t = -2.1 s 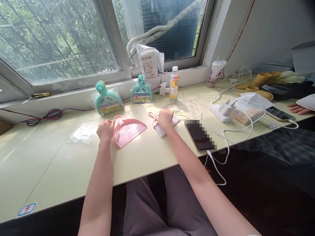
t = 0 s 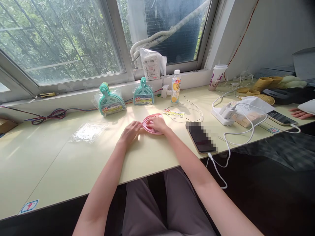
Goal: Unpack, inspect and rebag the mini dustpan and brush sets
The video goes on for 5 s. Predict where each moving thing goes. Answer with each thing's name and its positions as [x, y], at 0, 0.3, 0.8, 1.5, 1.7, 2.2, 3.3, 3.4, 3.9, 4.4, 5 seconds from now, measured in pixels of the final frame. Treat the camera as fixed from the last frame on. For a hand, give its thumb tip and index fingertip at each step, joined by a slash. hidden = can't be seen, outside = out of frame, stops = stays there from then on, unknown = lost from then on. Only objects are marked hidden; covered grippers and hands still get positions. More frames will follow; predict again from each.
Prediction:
pink mini dustpan: [151, 127] [151, 127] [150, 124] [149, 124] [148, 123] [151, 128] [144, 121] [140, 120] [134, 119] [134, 118] [137, 118]
pink mini brush: [150, 124] [150, 123] [150, 121] [150, 121] [149, 120] [150, 124] [145, 123] [141, 121] [135, 120] stops
colorful paper label: [175, 113] [175, 113] [175, 113] [175, 113] [175, 113] [175, 113] [175, 113] [175, 113] [168, 116] [139, 119] [139, 121]
left hand: [138, 128]/[143, 126] [138, 129]/[144, 127] [141, 130]/[149, 126] [144, 130]/[149, 128] [143, 131]/[149, 128] [138, 130]/[143, 129] [144, 123]/[143, 115] [138, 123]/[138, 117] [131, 122]/[129, 116] [134, 121]/[133, 115] [138, 124]/[135, 114]
right hand: [147, 126]/[146, 125] [147, 126]/[145, 125] [148, 123]/[145, 124] [149, 123]/[146, 125] [148, 124]/[146, 125] [147, 126]/[146, 126] [151, 113]/[148, 113] [159, 113]/[158, 108] [161, 116]/[157, 116] [141, 125]/[132, 123] [142, 120]/[143, 117]

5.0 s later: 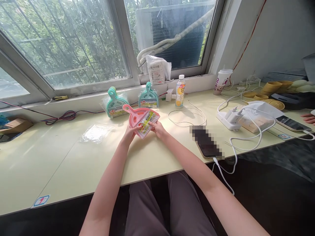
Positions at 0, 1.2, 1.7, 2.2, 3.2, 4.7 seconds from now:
pink mini dustpan: [142, 120] [146, 122] [148, 124] [148, 124] [144, 126] [144, 118]
pink mini brush: [141, 120] [145, 122] [147, 124] [146, 124] [144, 125] [144, 118]
clear plastic bag: [97, 133] [127, 123] [123, 125] [121, 125] [123, 123] [128, 110]
left hand: [143, 126]/[141, 116] [136, 131]/[137, 128] [133, 130]/[135, 128] [127, 130]/[130, 123] [124, 124]/[129, 120] [128, 117]/[128, 112]
right hand: [148, 122]/[148, 120] [152, 122]/[153, 119] [154, 123]/[154, 121] [155, 123]/[155, 121] [152, 125]/[151, 122] [150, 120]/[152, 118]

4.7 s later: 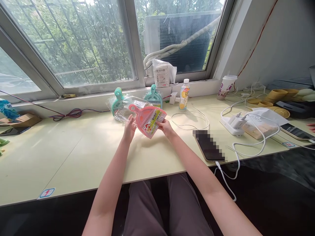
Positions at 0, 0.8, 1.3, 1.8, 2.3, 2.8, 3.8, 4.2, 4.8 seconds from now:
colorful paper label: [154, 121] [154, 121] [154, 122] [155, 124] [153, 121] [153, 121] [146, 125] [148, 127] [144, 123]
clear plastic bag: [134, 110] [145, 115] [148, 116] [151, 117] [149, 116] [149, 117] [143, 122] [146, 123] [144, 117]
left hand: [133, 117]/[133, 113] [146, 124]/[149, 120] [149, 127]/[149, 120] [151, 129]/[150, 121] [150, 129]/[152, 124] [148, 125]/[149, 120] [139, 127]/[141, 126] [143, 127]/[144, 124] [135, 126]/[135, 125]
right hand: [154, 122]/[156, 119] [154, 120]/[157, 118] [156, 121]/[158, 119] [163, 118]/[163, 119] [155, 121]/[159, 117] [156, 121]/[159, 117] [157, 120]/[156, 122] [157, 123]/[157, 119] [154, 123]/[154, 120]

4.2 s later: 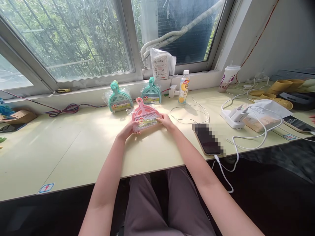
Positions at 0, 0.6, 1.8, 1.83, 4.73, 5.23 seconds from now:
pink mini dustpan: [145, 115] [140, 109] [115, 102] [115, 102] [119, 101] [119, 101]
pink mini brush: [145, 116] [140, 110] [116, 103] [115, 103] [119, 102] [119, 102]
colorful paper label: [146, 122] [142, 117] [119, 109] stops
clear plastic bag: [144, 117] [140, 111] [115, 103] [115, 103] [118, 101] [118, 101]
teal mini dustpan: [151, 94] [151, 94] [151, 94] [151, 94] [150, 123] [152, 114]
teal mini brush: [151, 94] [151, 94] [151, 94] [151, 94] [149, 123] [152, 115]
colorful paper label: [152, 100] [152, 100] [152, 100] [152, 100] [151, 128] [152, 120]
clear plastic bag: [151, 92] [151, 92] [151, 92] [151, 92] [149, 124] [151, 117]
left hand: [141, 122]/[142, 119] [133, 120]/[133, 120] [111, 112]/[109, 110] [112, 112]/[109, 110] unknown
right hand: [155, 118]/[156, 113] [152, 117]/[152, 115] [129, 106]/[130, 100] [130, 104]/[132, 99] [164, 118]/[164, 115] [167, 114]/[167, 112]

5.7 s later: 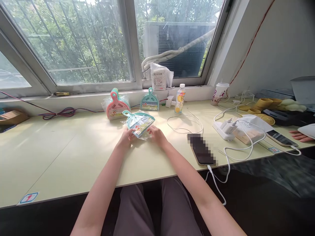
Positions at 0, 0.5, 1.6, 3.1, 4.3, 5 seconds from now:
teal mini dustpan: [140, 123] [144, 121] [139, 131] [138, 125] [135, 125] [140, 135]
teal mini brush: [140, 123] [144, 122] [141, 131] [138, 126] [159, 128] [167, 135]
colorful paper label: [143, 127] [149, 126] [147, 132] [184, 124] stops
clear plastic bag: [140, 125] [142, 120] [128, 122] [101, 138] stops
left hand: [137, 130]/[135, 125] [141, 131]/[141, 124] [127, 123]/[125, 124] [128, 123]/[131, 124] [125, 125]/[127, 121] [128, 131]/[128, 133]
right hand: [152, 130]/[147, 131] [152, 124]/[155, 124] [148, 129]/[149, 124] [172, 121]/[168, 120] [161, 119]/[161, 124] [164, 129]/[165, 129]

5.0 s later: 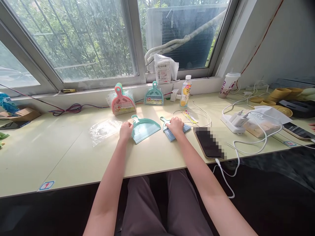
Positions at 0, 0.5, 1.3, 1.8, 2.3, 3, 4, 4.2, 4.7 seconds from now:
teal mini dustpan: [145, 129] [164, 132] [160, 133] [161, 132] [161, 132] [160, 132] [149, 122] stops
teal mini brush: [172, 129] [162, 129] [159, 131] [160, 130] [161, 130] [159, 130] [149, 124] stops
colorful paper label: [190, 118] [190, 118] [190, 118] [190, 118] [190, 118] [190, 118] [179, 118] [179, 118] [172, 105]
left hand: [133, 125]/[133, 127] [152, 129]/[152, 132] [145, 128]/[150, 129] [144, 129]/[149, 130] [146, 130]/[151, 130] [146, 124]/[147, 119] [143, 121]/[144, 119] stops
right hand: [169, 123]/[170, 123] [158, 126]/[158, 125] [153, 129]/[155, 128] [154, 129]/[155, 129] [154, 130]/[155, 129] [153, 126]/[155, 125] [180, 119]/[177, 118] [181, 120]/[177, 118] [174, 110]/[173, 104]

